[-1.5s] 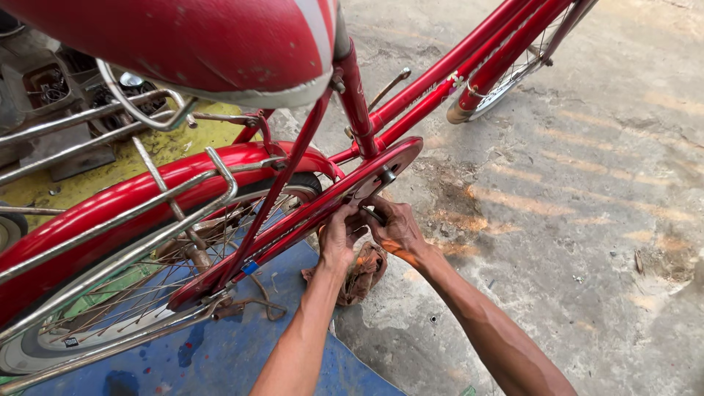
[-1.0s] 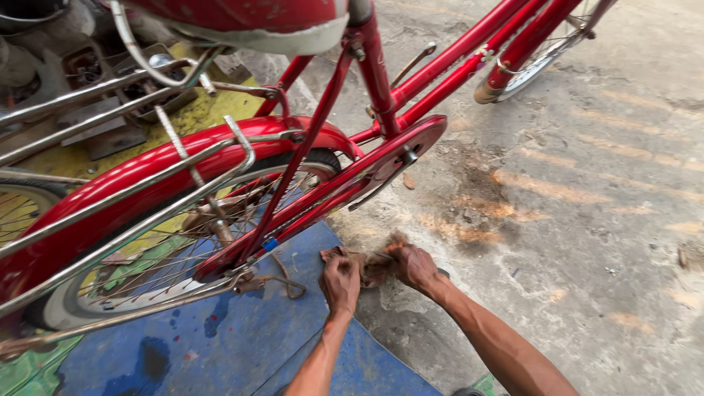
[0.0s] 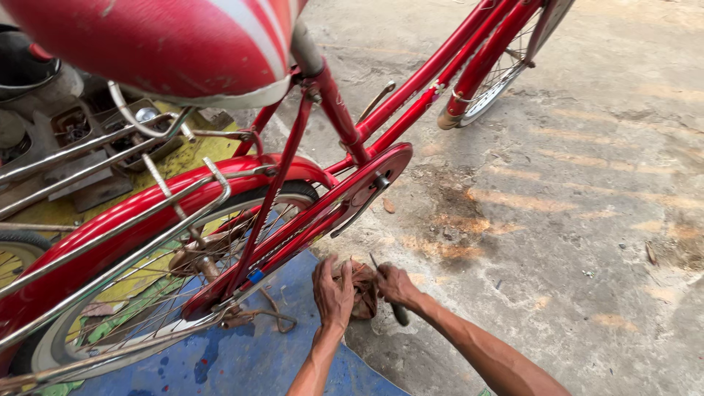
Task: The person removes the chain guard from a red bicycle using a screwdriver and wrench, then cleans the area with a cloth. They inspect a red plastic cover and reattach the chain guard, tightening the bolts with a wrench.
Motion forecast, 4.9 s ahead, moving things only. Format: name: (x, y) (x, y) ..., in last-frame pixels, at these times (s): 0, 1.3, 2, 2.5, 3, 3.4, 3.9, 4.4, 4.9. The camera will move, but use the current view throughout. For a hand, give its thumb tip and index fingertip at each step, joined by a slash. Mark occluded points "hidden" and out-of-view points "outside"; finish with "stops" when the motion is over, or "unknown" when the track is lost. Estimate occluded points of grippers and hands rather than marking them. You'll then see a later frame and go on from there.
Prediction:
brown cloth rag: (362, 290) (377, 279) stops
yellow and black screwdriver: (380, 273) (361, 268) (378, 257) (376, 258) (385, 234) (392, 210) (395, 184) stops
left hand: (348, 263)/(335, 257) (342, 245)/(349, 252) (365, 262)/(367, 256) (363, 263)/(370, 257) (368, 256)/(366, 265) (362, 221)/(371, 197) (359, 174)/(359, 148) stops
right hand: (372, 268)/(372, 281) (368, 275)/(370, 279) (381, 261)/(385, 243) (382, 267)/(385, 248) (382, 263)/(377, 241) (387, 217)/(383, 204) (387, 189)/(390, 176) (396, 190)/(392, 171) (389, 187)/(391, 167)

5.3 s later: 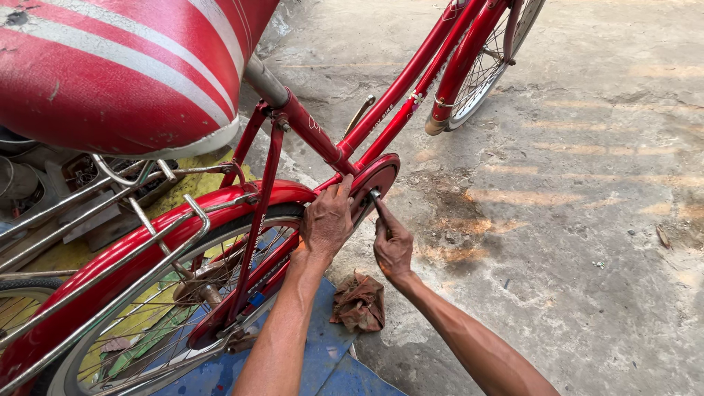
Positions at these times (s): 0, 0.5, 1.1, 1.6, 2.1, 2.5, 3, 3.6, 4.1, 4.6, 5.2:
round red chain guard cover plate: (373, 191) (373, 191) (373, 191) (369, 197) (370, 199) (370, 205) (364, 215) (362, 221) (352, 255) (386, 268) (402, 272)
yellow and black screwdriver: (381, 211) (391, 220) (370, 319) (370, 319) (370, 319) (370, 319) (370, 319) (370, 319) (370, 319) (370, 319) hidden
left hand: (349, 198)/(347, 173) (348, 212)/(352, 197) (351, 247)/(334, 223) (363, 239)/(336, 214) (343, 228)/(341, 221) (343, 232)/(337, 223) (341, 269)/(322, 259) (355, 265)/(336, 247) (341, 276)/(341, 271) (371, 289)/(371, 288) (383, 290)/(382, 283)
right hand: (379, 217)/(378, 196) (388, 223)/(385, 220) (388, 219)/(391, 227) (384, 192)/(390, 171) (388, 189)/(391, 174) (394, 188)/(391, 184) (397, 198)/(393, 197) (390, 201)/(383, 203) (377, 237)/(373, 242) (424, 264)/(401, 252) (434, 249)/(431, 253)

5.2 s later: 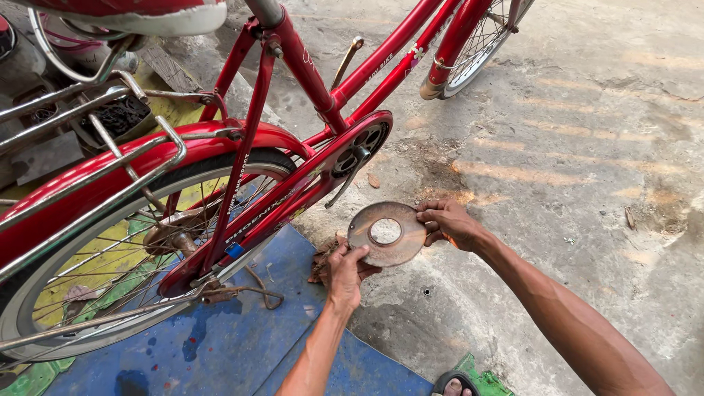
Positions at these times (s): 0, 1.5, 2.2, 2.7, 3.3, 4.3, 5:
round red chain guard cover plate: (386, 233) (371, 280) stops
metal crank arm with chainring: (345, 181) (345, 181) (346, 181) (330, 183) (376, 123) (356, 176) (360, 140)
left hand: (366, 249)/(365, 243) (360, 285)/(351, 279) (286, 107)/(254, 67) (273, 103)/(254, 65) stops
right hand: (420, 213)/(416, 216) (388, 208)/(392, 206) (316, 210)/(320, 207) (297, 208)/(303, 212) (379, 107)/(398, 105) (345, 204)/(346, 191) (354, 124)/(359, 145)

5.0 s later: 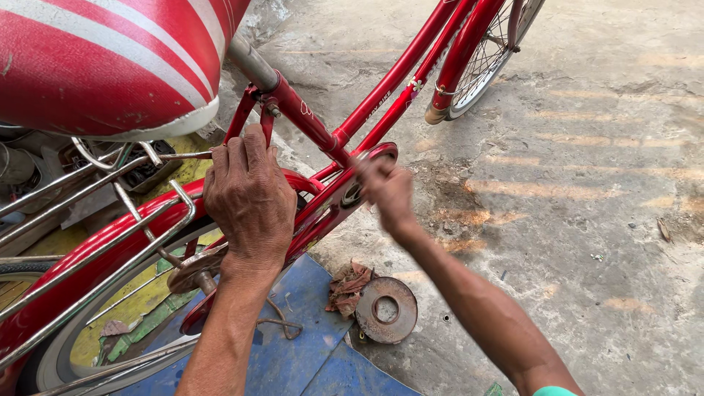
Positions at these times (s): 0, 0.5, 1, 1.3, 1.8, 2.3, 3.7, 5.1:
metal crank arm with chainring: (364, 176) (397, 169) (383, 189) stops
left hand: (276, 150)/(258, 126) (276, 150)/(257, 122) (276, 150)/(257, 122) (276, 151)/(256, 122) (376, 183)/(374, 150) (363, 171)/(370, 153) (371, 171)/(379, 151) (365, 322)/(354, 320)
right hand: (358, 161)/(364, 179) (420, 140)/(419, 149) (396, 177)/(392, 187) (395, 177)/(392, 188) (380, 171)/(387, 140) (382, 168)/(385, 142) (385, 168)/(384, 145) (400, 288)/(399, 272)

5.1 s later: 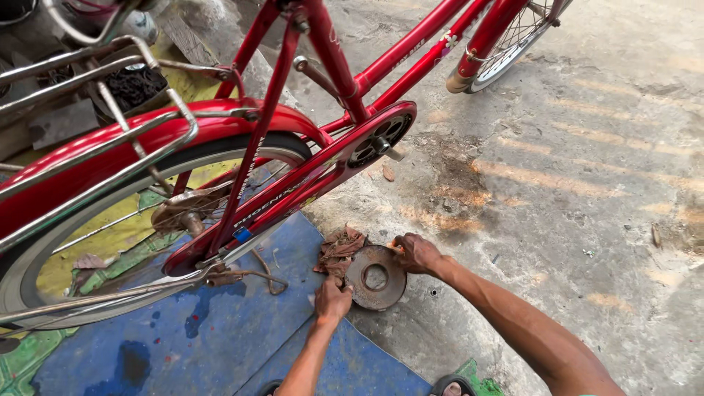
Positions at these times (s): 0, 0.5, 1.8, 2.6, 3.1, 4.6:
round red chain guard cover plate: (375, 277) (377, 244) (381, 206) (374, 227) (365, 245) (362, 228)
left hand: (352, 284)/(341, 280) (359, 245)/(360, 241) (333, 233)/(331, 213) (327, 217)/(351, 232) (320, 217)/(342, 248) (314, 218)/(340, 235)
right hand: (391, 255)/(392, 239) (409, 242)/(409, 243) (427, 190)/(419, 179) (424, 171)/(425, 206) (405, 189)/(398, 227) (405, 195)/(387, 210)

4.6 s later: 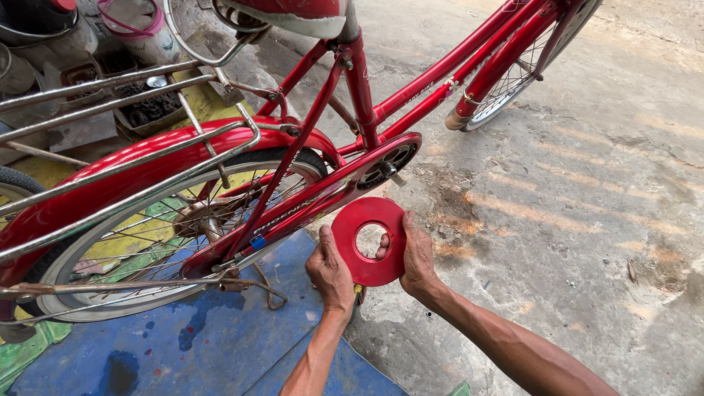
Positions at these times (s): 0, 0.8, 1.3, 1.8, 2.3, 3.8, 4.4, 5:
left hand: (326, 230)/(347, 248) (328, 230)/(347, 242) (338, 229)/(340, 231) (338, 229)/(353, 259) (338, 232)/(354, 256) (348, 230)/(356, 237) (327, 223)/(349, 257) (315, 220)/(326, 255)
right hand: (411, 214)/(392, 228) (392, 221)/(382, 227) (381, 240)/(377, 233) (406, 208)/(405, 241) (399, 205)/(406, 235) (397, 204)/(399, 237) (408, 211)/(393, 238) (401, 207)/(387, 216)

